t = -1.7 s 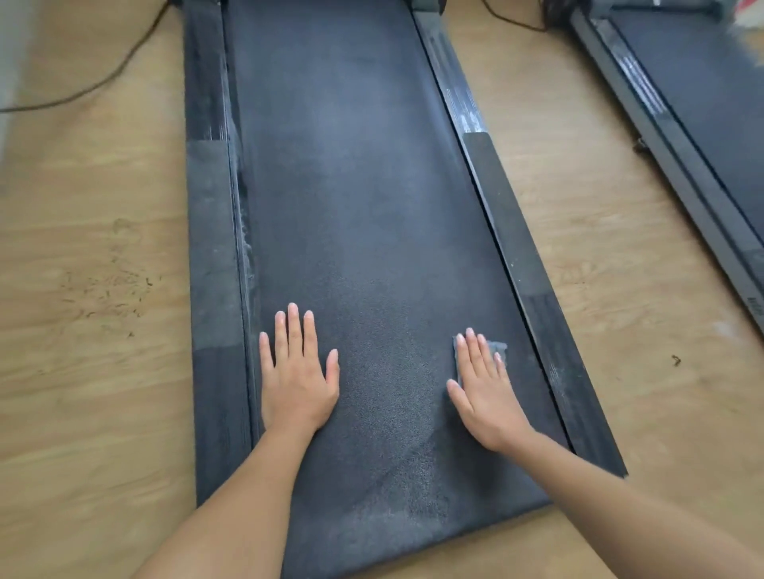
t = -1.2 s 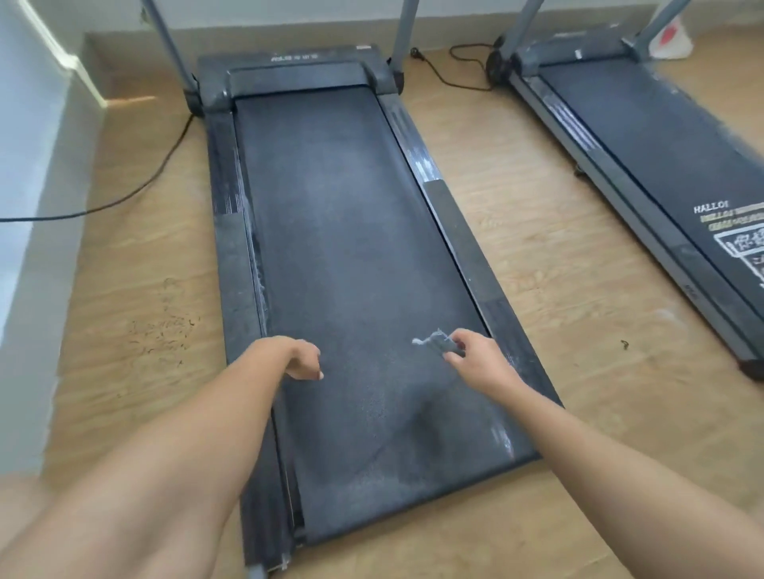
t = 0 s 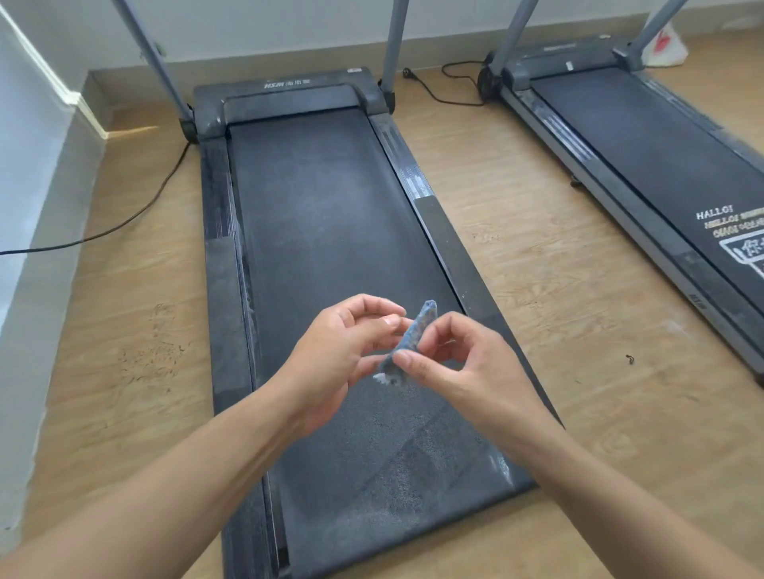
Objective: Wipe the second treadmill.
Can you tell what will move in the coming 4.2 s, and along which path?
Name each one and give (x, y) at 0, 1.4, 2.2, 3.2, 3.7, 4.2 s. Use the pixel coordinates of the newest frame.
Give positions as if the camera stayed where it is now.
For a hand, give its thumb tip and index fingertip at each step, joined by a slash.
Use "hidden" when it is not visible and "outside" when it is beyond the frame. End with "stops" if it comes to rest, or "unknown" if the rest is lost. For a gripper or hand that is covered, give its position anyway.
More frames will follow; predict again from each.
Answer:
small blue-grey patterned cloth: (409, 340) (414, 343) (396, 372) (409, 397) (396, 370) (423, 298)
left hand: (395, 325)/(401, 318) (400, 323)/(423, 294) (384, 294)/(412, 284) (396, 384)/(410, 367) (359, 360)/(354, 382) (268, 427)/(241, 402)
right hand: (395, 355)/(424, 356) (432, 342)/(433, 343) (402, 371)/(395, 352) (417, 375)/(395, 374) (398, 358)/(411, 359) (423, 328)/(424, 316)

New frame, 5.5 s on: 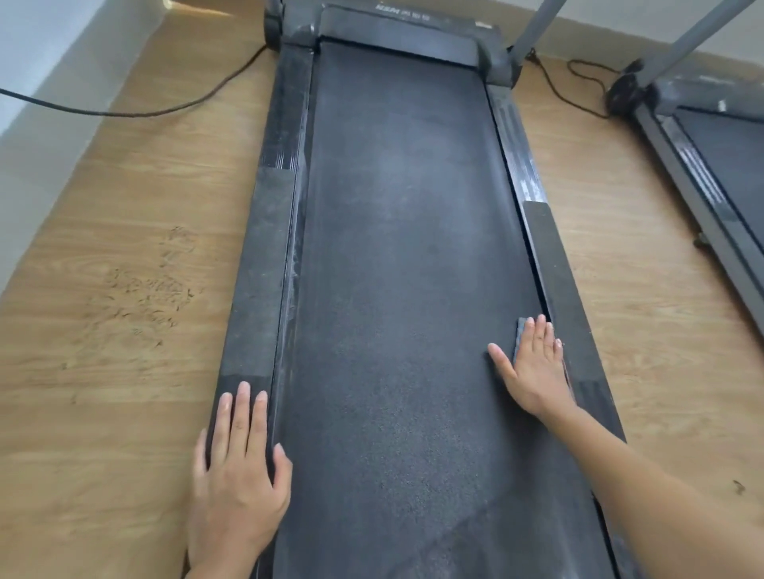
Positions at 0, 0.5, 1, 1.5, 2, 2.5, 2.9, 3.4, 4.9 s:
small blue-grey patterned cloth: (531, 338) (391, 350) (363, 342) (548, 381) (405, 375) (341, 403) (564, 451) (341, 441) outside
left hand: (271, 450)/(255, 399) (269, 455)/(252, 401) (271, 455)/(256, 398) (272, 453)/(257, 398) (261, 450)/(250, 403) (243, 449)/(252, 410) (251, 445)/(251, 413) (235, 447)/(245, 406) (252, 451)/(299, 410)
right hand: (494, 347)/(532, 322) (361, 379)/(388, 333) (325, 366)/(358, 325) (507, 389)/(546, 364) (373, 408)/(400, 360) (302, 440)/(330, 388) (532, 459)/(569, 425) (311, 494)/(335, 425) outside/(298, 566)

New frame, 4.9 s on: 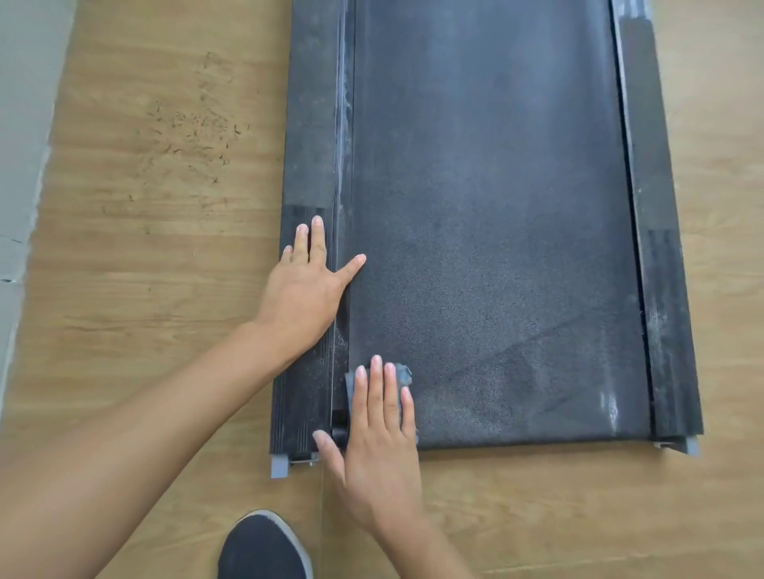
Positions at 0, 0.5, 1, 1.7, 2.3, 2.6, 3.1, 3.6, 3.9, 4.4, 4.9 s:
small blue-grey patterned cloth: (378, 392) (376, 395) (405, 390) (450, 316) (492, 322) (510, 369) (525, 305) (559, 291) (563, 298) (582, 278) (618, 352)
left hand: (322, 274)/(363, 242) (334, 280)/(362, 246) (335, 282)/(362, 245) (341, 291)/(360, 240) (362, 295)/(394, 251) (436, 396)/(442, 305) (434, 404)/(442, 307) (435, 404)/(442, 309) (436, 404)/(444, 308) (437, 403)/(445, 309) (443, 399)/(447, 306)
right hand: (323, 422)/(369, 367) (321, 423)/(368, 368) (351, 415)/(400, 364) (397, 335)/(447, 289) (437, 332)/(490, 293) (456, 397)/(503, 345) (475, 325)/(522, 281) (508, 303)/(554, 266) (500, 311)/(548, 273) (530, 292)/(572, 256) (555, 359)/(600, 319)

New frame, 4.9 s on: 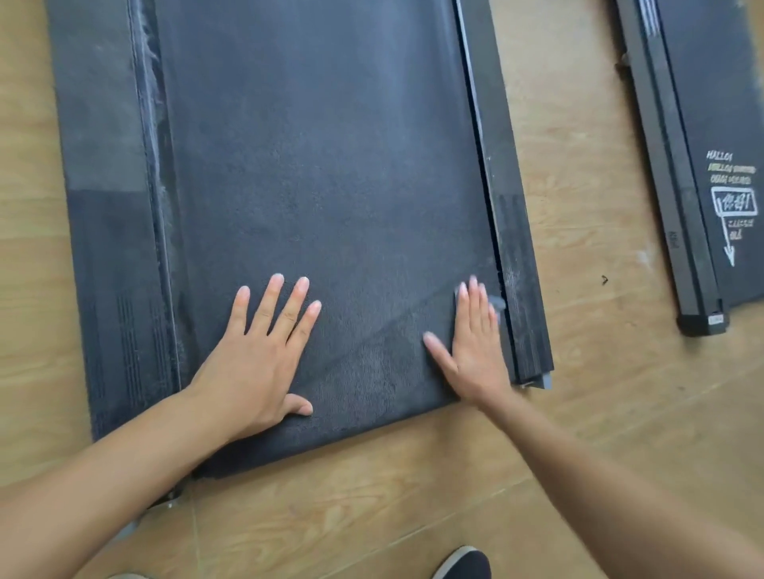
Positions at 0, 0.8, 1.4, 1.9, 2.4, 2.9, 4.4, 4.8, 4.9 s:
small blue-grey patterned cloth: (480, 313) (479, 270) (462, 383) (438, 330) (436, 256) (477, 243) (410, 275) (366, 299) (267, 304)
left hand: (320, 393)/(311, 293) (318, 401)/(312, 295) (321, 401)/(314, 294) (311, 400)/(321, 342) (245, 313)/(275, 294) (208, 295)/(214, 247) (138, 259)/(164, 219) (156, 265)/(179, 223) (157, 266)/(182, 225)
right hand: (428, 328)/(464, 284) (440, 281)/(475, 248) (472, 389)/(464, 338) (482, 318)/(482, 318) (440, 302)/(438, 286) (444, 248)/(483, 216) (361, 293)/(401, 248) (296, 299)/(360, 264) (190, 337)/(246, 273)

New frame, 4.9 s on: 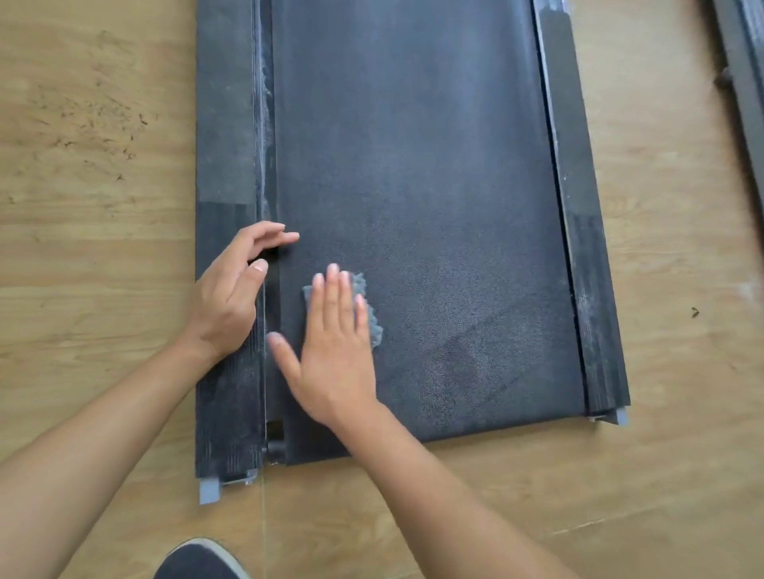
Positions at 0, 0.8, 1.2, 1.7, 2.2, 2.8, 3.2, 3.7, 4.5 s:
small blue-grey patterned cloth: (345, 308) (470, 360) (459, 350) (379, 336) (553, 379) (341, 414) (559, 384) (314, 320) (314, 94)
left hand: (261, 267)/(283, 233) (264, 274)/(291, 241) (261, 273)/(292, 246) (258, 272)/(287, 245) (258, 277)/(291, 251) (257, 280)/(290, 250) (259, 276)/(294, 248) (238, 275)/(270, 245) (241, 164)/(257, 114)
right hand: (279, 331)/(328, 279) (411, 356)/(465, 324) (415, 375)/(441, 324) (321, 341)/(373, 300) (511, 377)/(549, 354) (298, 462)/(315, 397) (517, 377)/(556, 362) (324, 324)/(314, 283) (325, 83)/(331, 84)

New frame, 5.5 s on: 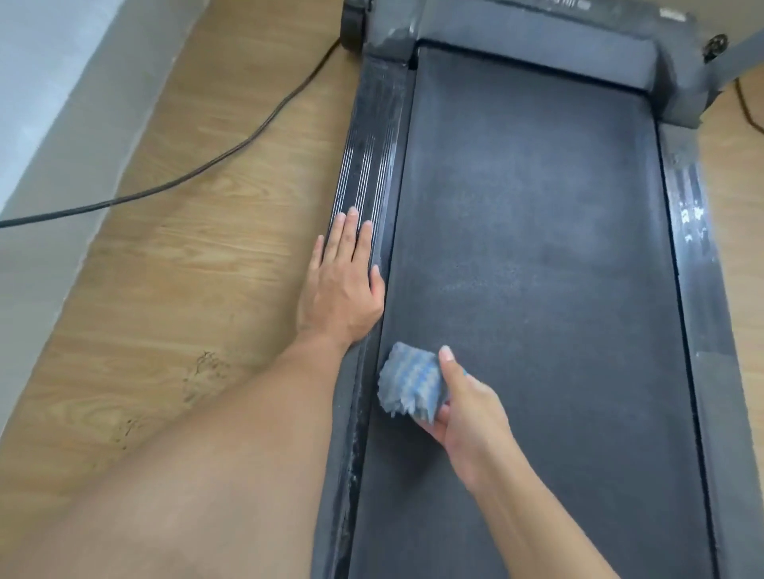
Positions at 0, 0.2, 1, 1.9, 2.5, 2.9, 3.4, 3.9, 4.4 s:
small blue-grey patterned cloth: (412, 381) (443, 204) (426, 66) (412, 144) (406, 192) (381, 361) (393, 299) (361, 544) (384, 360)
left hand: (371, 266)/(362, 220) (371, 266)/(363, 220) (371, 266)/(362, 220) (358, 268)/(362, 219) (359, 267)/(363, 218) (357, 266)/(362, 219) (352, 275)/(360, 234) (298, 548)/(299, 491) (298, 556)/(297, 489)
right hand: (432, 354)/(413, 370) (435, 194)/(440, 196) (419, 95)/(416, 68) (396, 179)/(406, 143) (406, 230)/(400, 180) (377, 441)/(369, 366) (378, 336)/(385, 279) outside/(350, 528) (384, 412)/(375, 350)

